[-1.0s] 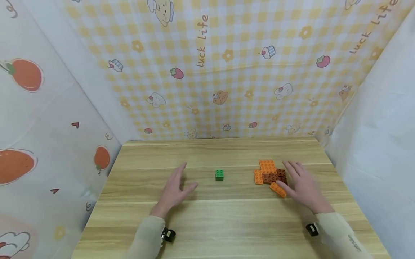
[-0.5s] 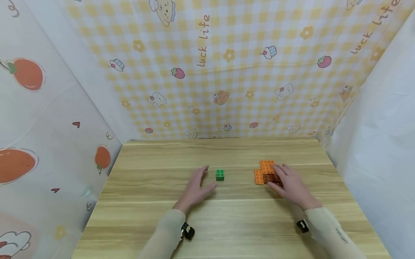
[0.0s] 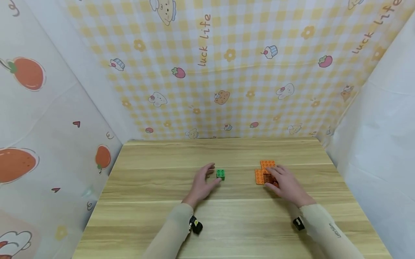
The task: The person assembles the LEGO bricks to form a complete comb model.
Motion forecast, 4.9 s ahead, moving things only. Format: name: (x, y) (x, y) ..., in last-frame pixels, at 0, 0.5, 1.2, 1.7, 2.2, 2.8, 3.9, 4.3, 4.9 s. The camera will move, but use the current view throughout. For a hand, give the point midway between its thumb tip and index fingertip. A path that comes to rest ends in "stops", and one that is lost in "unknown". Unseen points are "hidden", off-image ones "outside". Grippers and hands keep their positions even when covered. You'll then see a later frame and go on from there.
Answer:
small brown brick: (268, 178) (268, 178) (267, 178) (266, 176) (262, 174) (255, 172) (239, 170) (233, 170) (225, 171)
right hand: (265, 177) (265, 179) (265, 179) (265, 178) (259, 173) (253, 173) (238, 170) (231, 170) (223, 172)

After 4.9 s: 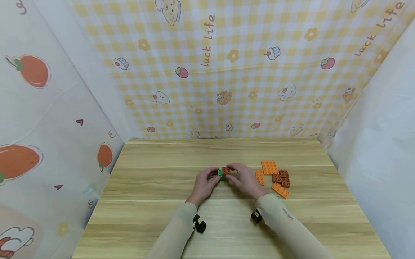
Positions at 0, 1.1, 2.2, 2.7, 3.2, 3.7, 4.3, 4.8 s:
right hand: (225, 172) (221, 172) (220, 172) (221, 171) (221, 172) (221, 172) (224, 170) (243, 171)

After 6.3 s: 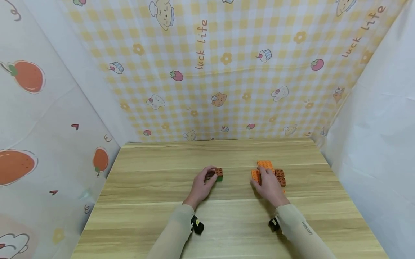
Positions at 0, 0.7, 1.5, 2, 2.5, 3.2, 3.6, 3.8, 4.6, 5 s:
narrow orange plate: (256, 176) (255, 176) (254, 176) (253, 175) (254, 173) (251, 171) (249, 169) (247, 168) (236, 167) (231, 169)
right hand: (253, 175) (254, 177) (252, 177) (252, 178) (253, 174) (250, 171) (247, 169) (244, 168) (233, 167) (228, 168)

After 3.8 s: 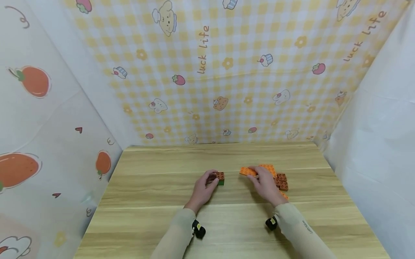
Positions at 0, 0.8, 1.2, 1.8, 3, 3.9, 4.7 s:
narrow orange plate: (248, 172) (237, 171) (232, 172) (227, 173) stops
right hand: (246, 172) (234, 171) (230, 172) (224, 173) stops

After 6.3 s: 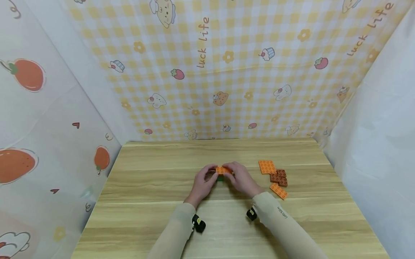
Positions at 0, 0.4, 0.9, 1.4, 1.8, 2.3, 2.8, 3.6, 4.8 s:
right hand: (221, 170) (221, 170) (221, 170) (221, 170) (221, 170) (230, 169) (259, 173) (270, 178) (270, 181)

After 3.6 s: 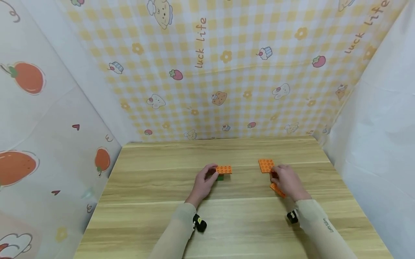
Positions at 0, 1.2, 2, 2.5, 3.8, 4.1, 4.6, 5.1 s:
small brown brick: (274, 176) (273, 175) (271, 170) (268, 168) (250, 166) (246, 166) (239, 166) (232, 166)
right hand: (270, 177) (270, 180) (265, 169) (264, 166) (247, 167) (243, 168) (236, 166) (229, 166)

